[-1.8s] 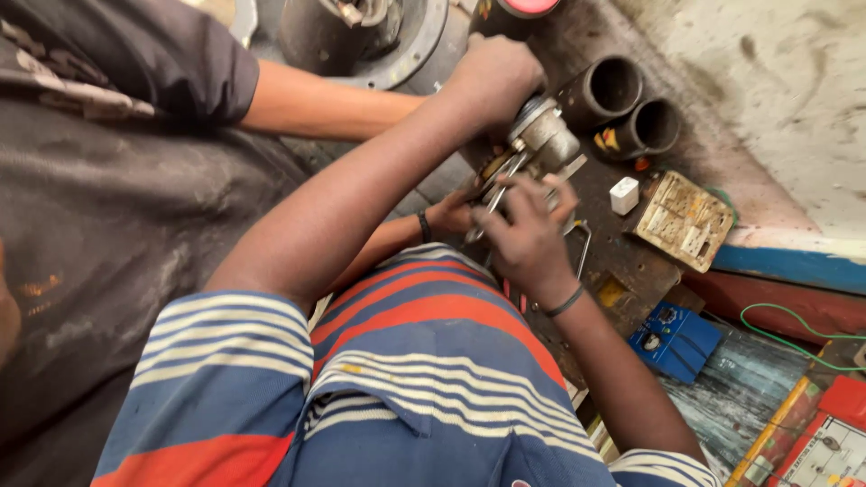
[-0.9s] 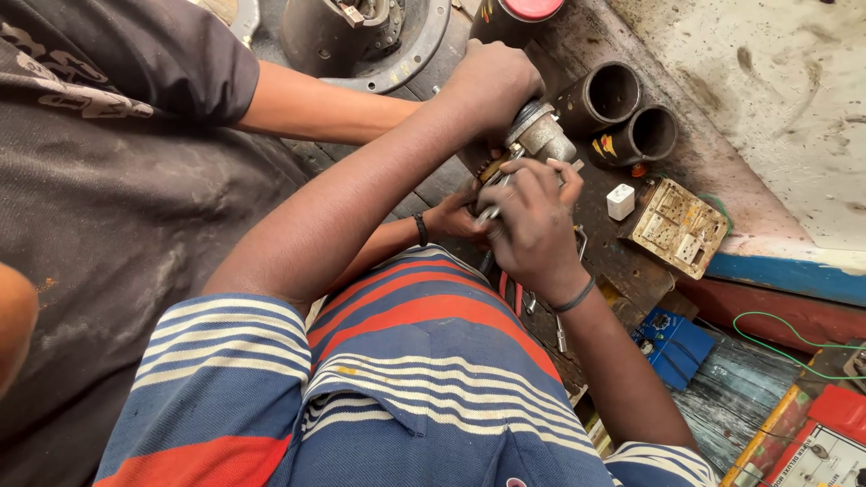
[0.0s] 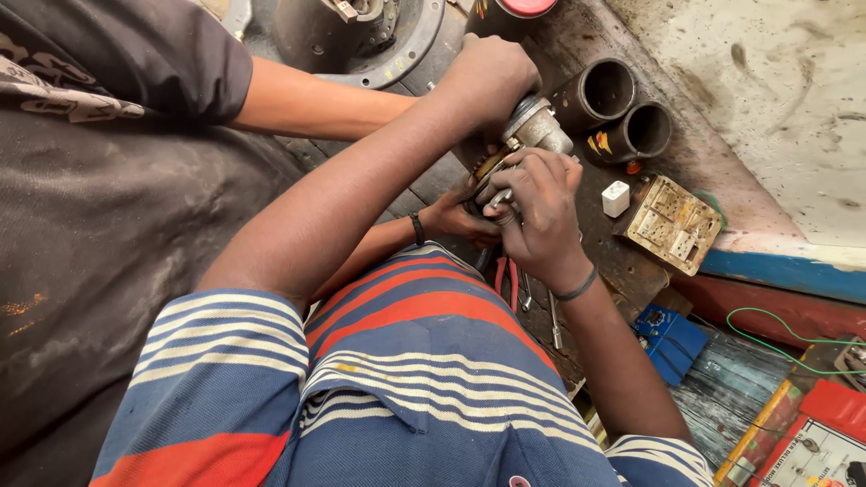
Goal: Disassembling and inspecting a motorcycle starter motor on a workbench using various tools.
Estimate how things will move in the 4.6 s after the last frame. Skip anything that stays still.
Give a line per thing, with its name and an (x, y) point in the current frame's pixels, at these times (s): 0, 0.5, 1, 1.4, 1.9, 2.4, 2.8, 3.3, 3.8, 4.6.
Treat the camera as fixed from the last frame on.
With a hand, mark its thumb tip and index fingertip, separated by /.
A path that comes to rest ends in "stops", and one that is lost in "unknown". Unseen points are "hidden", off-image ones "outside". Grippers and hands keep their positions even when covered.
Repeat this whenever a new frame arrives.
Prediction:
steel spanner: (502, 193) (484, 186) (493, 185) (486, 186) (489, 189) (488, 183) (491, 186) (502, 194) (503, 189) (490, 184)
left hand: (490, 135)/(517, 102) (489, 133)/(512, 104) (492, 124)/(514, 104) (491, 128)/(517, 108) (488, 136)/(514, 107) (497, 110)/(517, 99) (487, 138)/(523, 97) stops
right hand: (481, 200)/(493, 185) (470, 218)/(466, 194) (474, 218)/(474, 197) (466, 216)/(467, 188) (470, 211)/(476, 186) (464, 212)/(467, 184) (475, 230)/(466, 219) (494, 218)/(487, 207) (495, 206)/(495, 187) (449, 214)/(468, 185)

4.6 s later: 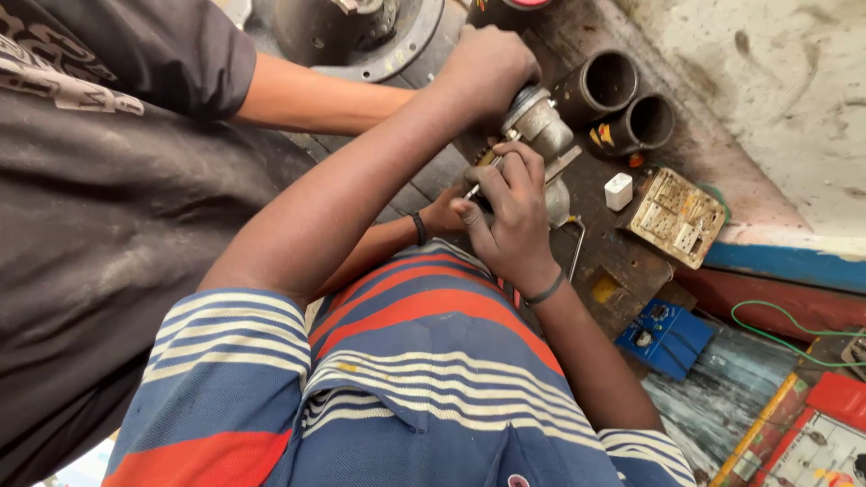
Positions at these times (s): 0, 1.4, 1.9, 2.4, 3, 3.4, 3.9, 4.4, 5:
right hand: (447, 203)/(467, 174) (457, 207)/(477, 183) (460, 201)/(474, 177) (477, 213)/(470, 202) (458, 208)/(468, 187) (453, 214)/(463, 193) (443, 193)/(465, 173) (454, 205)/(463, 184) (456, 217)/(466, 200)

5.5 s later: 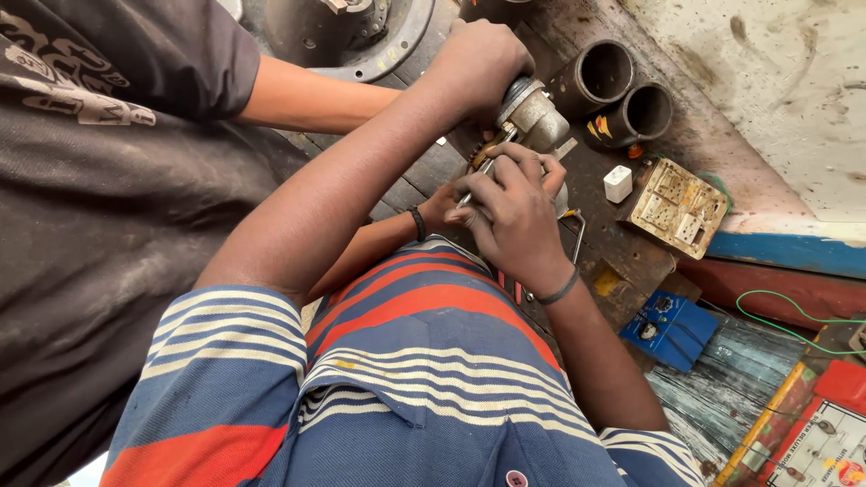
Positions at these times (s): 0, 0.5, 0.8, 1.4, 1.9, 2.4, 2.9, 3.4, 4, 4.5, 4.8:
left hand: (480, 123)/(514, 82) (482, 118)/(516, 78) (481, 117)/(512, 83) (482, 117)/(513, 82) (490, 98)/(514, 77) (480, 121)/(517, 81) (483, 115)/(510, 85) (480, 124)/(511, 83) (480, 123)/(513, 86) (481, 123)/(510, 88) (492, 103)/(517, 82)
right hand: (450, 209)/(459, 189) (470, 207)/(469, 196) (451, 221)/(456, 203) (447, 211)/(459, 187) (446, 199)/(462, 174) (446, 230)/(453, 212) (450, 196)/(466, 171) (443, 226)/(449, 210) (445, 213)/(454, 189) (468, 208)/(462, 194) (444, 225)/(446, 206)

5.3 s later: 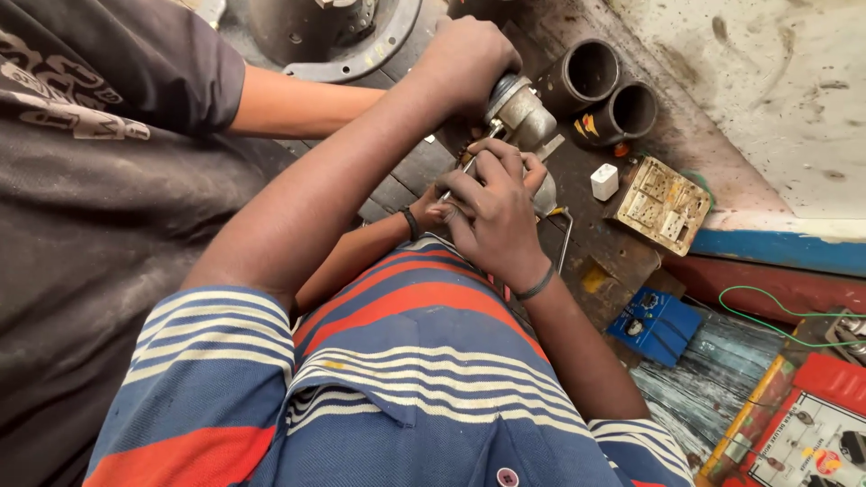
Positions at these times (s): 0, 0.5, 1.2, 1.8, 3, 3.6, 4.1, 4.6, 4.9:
right hand: (436, 207)/(443, 185) (453, 182)/(461, 163) (453, 206)/(450, 191) (440, 227)/(442, 212) (461, 211)/(453, 202) (443, 214)/(442, 203) (441, 200)/(446, 180) (438, 221)/(443, 206) (445, 208)/(441, 194)

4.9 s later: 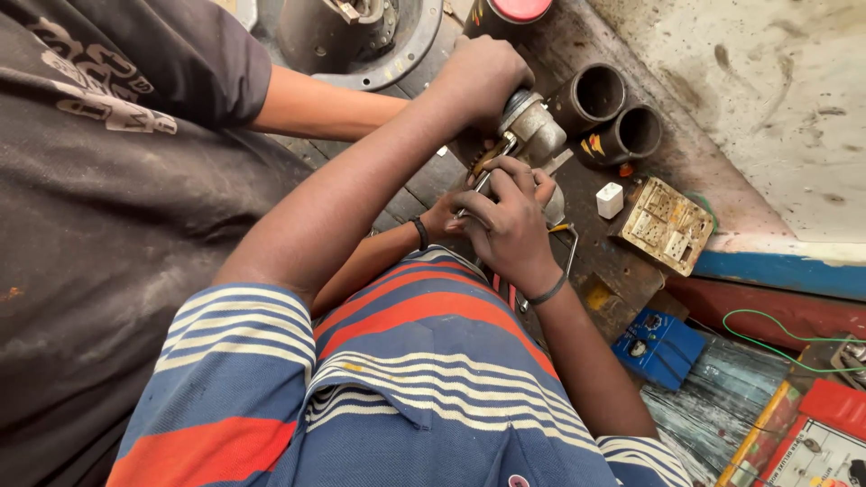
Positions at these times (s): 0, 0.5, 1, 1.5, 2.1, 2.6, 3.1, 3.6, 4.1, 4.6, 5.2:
steel spanner: (482, 181) (480, 178) (477, 188) (477, 185) (478, 170) (482, 177) (485, 188) (477, 186) (469, 185) (484, 148) (473, 190)
right hand: (457, 217)/(455, 203) (454, 213)/(456, 196) (449, 227)/(454, 211) (456, 206)/(462, 186) (460, 178)/(472, 161) (465, 211)/(462, 195) (451, 225)/(458, 206) (444, 210)/(459, 191) (430, 224)/(442, 201) (453, 154)/(472, 146) (453, 207)/(466, 185)

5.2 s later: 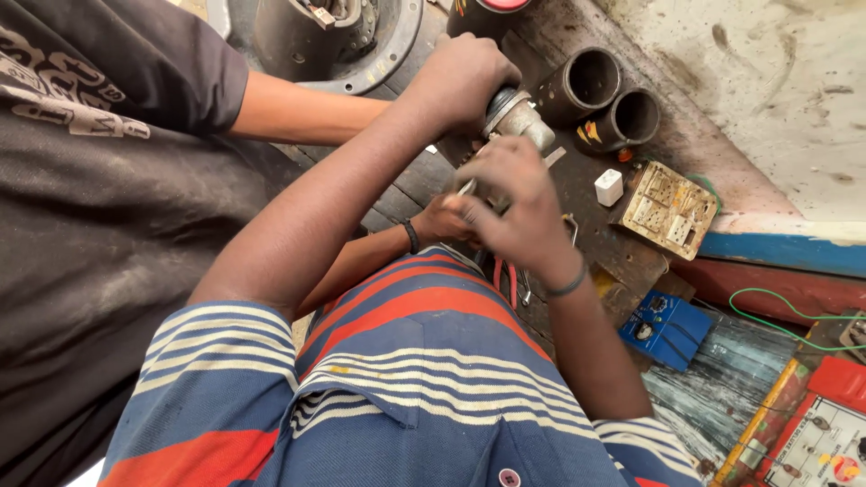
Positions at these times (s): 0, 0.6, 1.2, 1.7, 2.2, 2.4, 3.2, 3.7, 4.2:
steel spanner: (470, 183) (473, 174) (480, 175) (472, 175) (478, 174) (481, 173) (575, 96) (574, 124) (572, 127)
left hand: (476, 123)/(507, 85) (483, 118)/(505, 91) (479, 122)/(509, 84) (477, 122)/(506, 89) (478, 121)/(506, 89) (476, 119)/(507, 90) (514, 171)/(501, 141) (513, 144)/(515, 159) (518, 133)/(515, 149)
right hand: (450, 202)/(462, 178) (442, 213)/(448, 191) (452, 215)/(460, 192) (444, 214)/(449, 189) (464, 217)/(457, 206) (471, 215)/(463, 205) (544, 104)/(561, 90) (529, 136)/(567, 112) (528, 143)/(567, 114)

